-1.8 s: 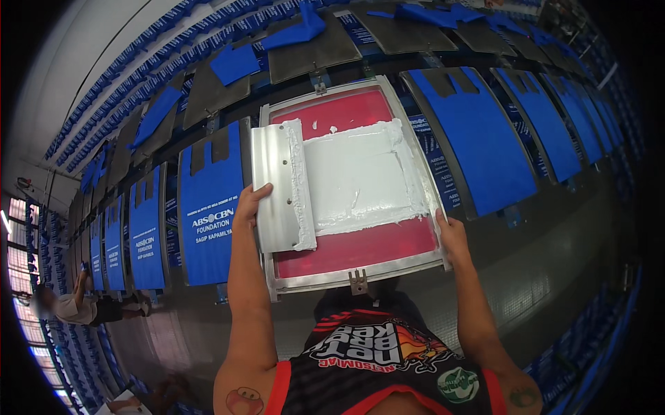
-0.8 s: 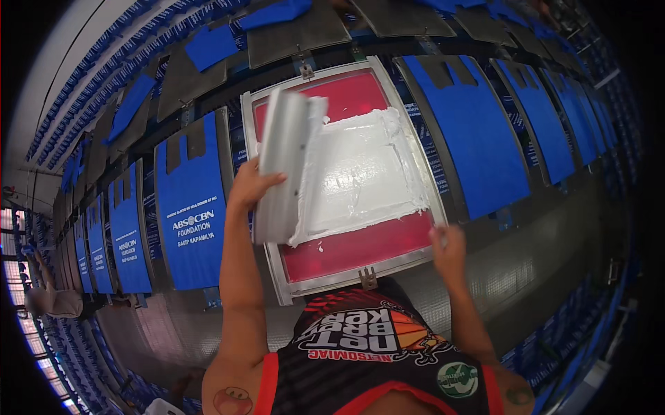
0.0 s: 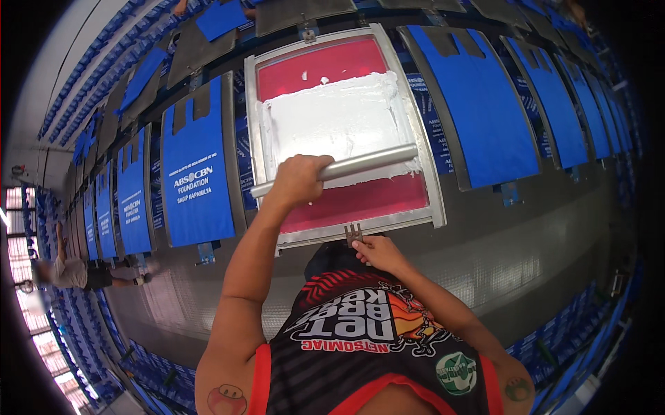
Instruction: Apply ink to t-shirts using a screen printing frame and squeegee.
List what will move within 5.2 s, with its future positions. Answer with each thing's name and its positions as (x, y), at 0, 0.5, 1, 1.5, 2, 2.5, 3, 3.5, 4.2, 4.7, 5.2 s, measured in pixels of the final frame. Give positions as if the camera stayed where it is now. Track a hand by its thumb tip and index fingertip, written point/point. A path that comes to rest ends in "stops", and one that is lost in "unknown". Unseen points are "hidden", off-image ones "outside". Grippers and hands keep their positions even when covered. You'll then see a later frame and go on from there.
aluminum screen printing frame with red mesh: (335, 137) (327, 131) (327, 131) (327, 131) (327, 131) (335, 134) (337, 128) (330, 132) (356, 136) (474, 115) (468, 109)
metal-handled squeegee: (337, 170) (340, 198) (340, 180) (334, 150) (308, 83) (313, 67) (340, 180) (323, 122) (277, 147) (428, 106) (428, 102)
left hand: (315, 181)/(328, 164) (286, 212)/(288, 203) (286, 184)/(289, 177) (282, 166)/(283, 160) (315, 93)/(311, 80) (307, 80)/(305, 66) (328, 185)/(330, 169) (317, 125)/(320, 120) (268, 145)/(267, 142) (425, 101)/(415, 100) (426, 100)/(413, 99)
right hand: (354, 245)/(357, 249) (400, 174)/(399, 175) (398, 150)/(396, 150) (391, 135)/(386, 134) (371, 203)/(382, 212) (346, 245)/(341, 250) (350, 243)/(348, 248) (354, 245)/(354, 250) (452, 177)/(447, 186) (539, 155)/(532, 161) (532, 148)/(525, 155)

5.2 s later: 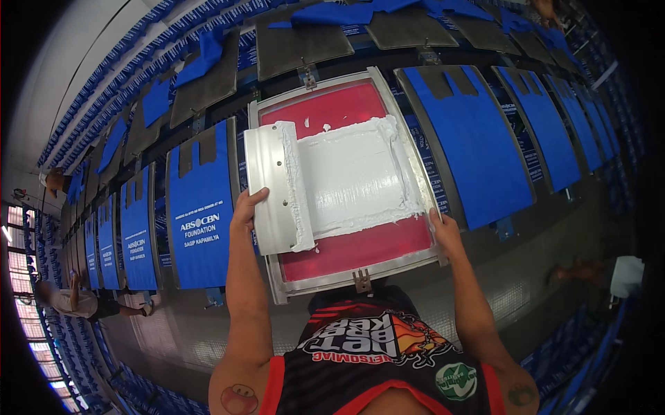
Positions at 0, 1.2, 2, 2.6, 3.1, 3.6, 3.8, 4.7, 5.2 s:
aluminum screen printing frame with red mesh: (340, 179) (339, 182) (339, 182) (339, 182) (341, 188) (340, 187) (339, 177) (337, 183) (402, 172)
metal-handled squeegee: (279, 188) (348, 223) (334, 168) (333, 138) (325, 124) (321, 136) (345, 217) (276, 181) (330, 172)
left hand: (268, 190)/(267, 185) (324, 234)/(325, 224) (288, 185)/(288, 183) (293, 154)/(287, 145) (319, 135)/(317, 121) (315, 148)/(313, 131) (332, 221)/(338, 206) (276, 186)/(268, 180) (326, 180)/(318, 175)
right hand: (432, 211)/(432, 216) (398, 220)/(402, 205) (391, 159)/(388, 156) (385, 137)/(380, 121) (359, 294)/(362, 300) (357, 290)/(355, 295) (359, 288)/(359, 292) (426, 219)/(433, 224) (490, 208)/(481, 218)

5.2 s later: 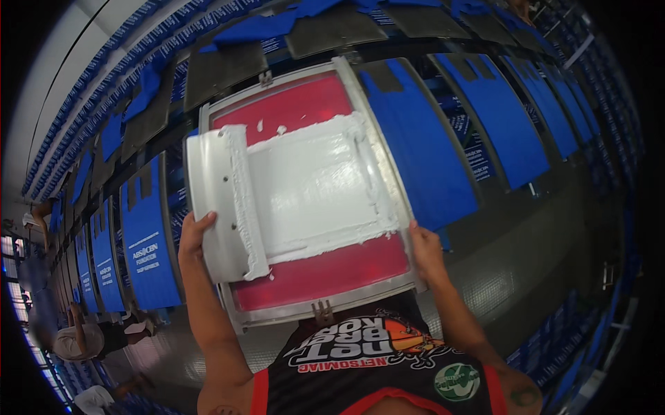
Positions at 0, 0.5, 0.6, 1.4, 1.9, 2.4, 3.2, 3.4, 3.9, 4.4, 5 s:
aluminum screen printing frame with red mesh: (301, 194) (392, 160) (391, 159) (384, 163) stops
metal-handled squeegee: (226, 203) (328, 162) (329, 164) (397, 156) (419, 194) (418, 184) (383, 134) (412, 208) (405, 198) (381, 113) (367, 96)
left hand: (217, 213)/(218, 206) (322, 163)/(317, 162) (321, 165)/(316, 164) (383, 163)/(391, 154) (402, 210)/(408, 194) (402, 198)/(409, 182) (344, 159)/(335, 153) (356, 212)/(355, 206) (353, 208)/(354, 204) (381, 124)/(372, 109) (364, 110)/(359, 96)
right hand: (412, 225)/(407, 233) (480, 182)/(473, 193) (477, 180)/(470, 191) (427, 267)/(427, 273) (426, 261)/(424, 266) (434, 266)/(432, 261) (429, 136)/(426, 127) (454, 182)/(447, 178) (451, 181)/(448, 177) (437, 149)/(438, 145) (435, 263)/(429, 268)

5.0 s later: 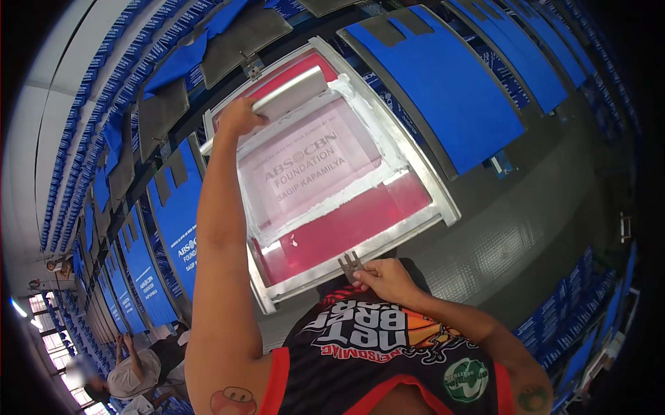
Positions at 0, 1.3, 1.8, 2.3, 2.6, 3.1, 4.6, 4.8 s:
aluminum screen printing frame with red mesh: (312, 166) (303, 164) (393, 115) (446, 95) (449, 93) (436, 104) (438, 97) (438, 97)
metal-handled squeegee: (268, 107) (250, 182) (313, 146) (394, 105) (402, 105) (439, 76) (429, 69) (476, 138)
left hand: (267, 123)/(261, 110) (250, 180)/(246, 176) (304, 151)/(299, 147) (390, 101)/(382, 103) (400, 101)/(389, 101) (435, 86)/(438, 75) (401, 103)/(393, 92) (432, 154)/(429, 142)
right hand: (358, 272)/(357, 275) (422, 171)/(436, 172) (494, 145)/(486, 153) (522, 114)/(515, 123) (522, 115)/(521, 119) (499, 193)/(497, 200) (478, 76)/(474, 73) (495, 103)/(490, 98)

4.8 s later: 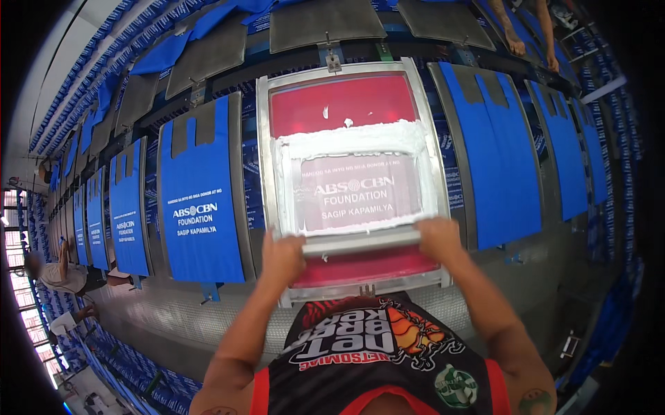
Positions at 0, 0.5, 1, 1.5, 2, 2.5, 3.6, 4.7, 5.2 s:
aluminum screen printing frame with red mesh: (351, 179) (351, 179) (351, 179) (348, 178) (353, 171) (353, 179) (502, 170) (508, 166) (495, 168)
metal-handled squeegee: (361, 242) (360, 242) (352, 134) (340, 120) (356, 229) (349, 186) (455, 153) (496, 124) (506, 168)
left hand: (300, 243)/(301, 231) (299, 244)/(301, 229) (338, 139)/(334, 121) (334, 134)/(336, 116) (345, 240)/(349, 222) (343, 191)/(340, 179) (455, 151)/(443, 146) (495, 136)/(485, 118) (497, 172)/(503, 166)
right hand: (419, 205)/(416, 198) (421, 223)/(418, 220) (394, 171)/(400, 158) (362, 302)/(361, 303) (364, 294)/(362, 295) (369, 299)/(376, 303) (550, 210)/(539, 217) (548, 222)/(550, 216) (502, 265)/(499, 268)

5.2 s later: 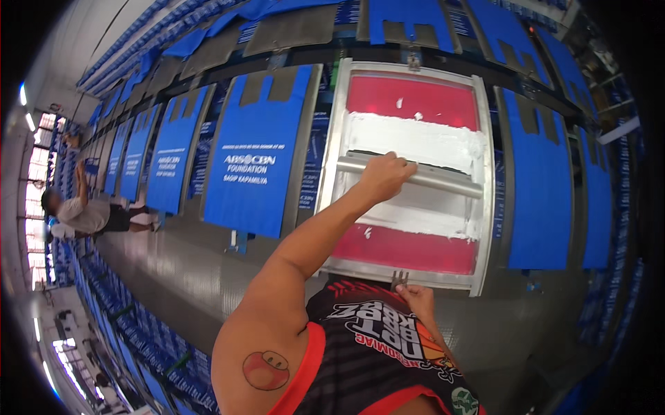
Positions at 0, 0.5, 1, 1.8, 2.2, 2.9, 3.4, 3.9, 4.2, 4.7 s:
metal-handled squeegee: (412, 173) (413, 208) (408, 232) (425, 138) (416, 155) (419, 89) (410, 98) (401, 228) (407, 157) (394, 148)
left hand: (397, 175)/(408, 169) (391, 213)/(406, 200) (361, 230)/(362, 228) (377, 148)/(373, 139) (365, 154)/(365, 153) (420, 103)/(423, 87) (411, 109)/(417, 94) (398, 227)/(410, 217) (409, 165)/(417, 151) (393, 148)/(386, 129)
right hand: (397, 288)/(396, 291) (403, 289)/(408, 287) (465, 235)/(462, 229) (472, 161)/(474, 154) (467, 169)/(466, 159) (413, 287)/(412, 296) (398, 293)/(392, 294) (390, 280)/(387, 281) (392, 281)/(389, 283) (419, 281)/(421, 285)

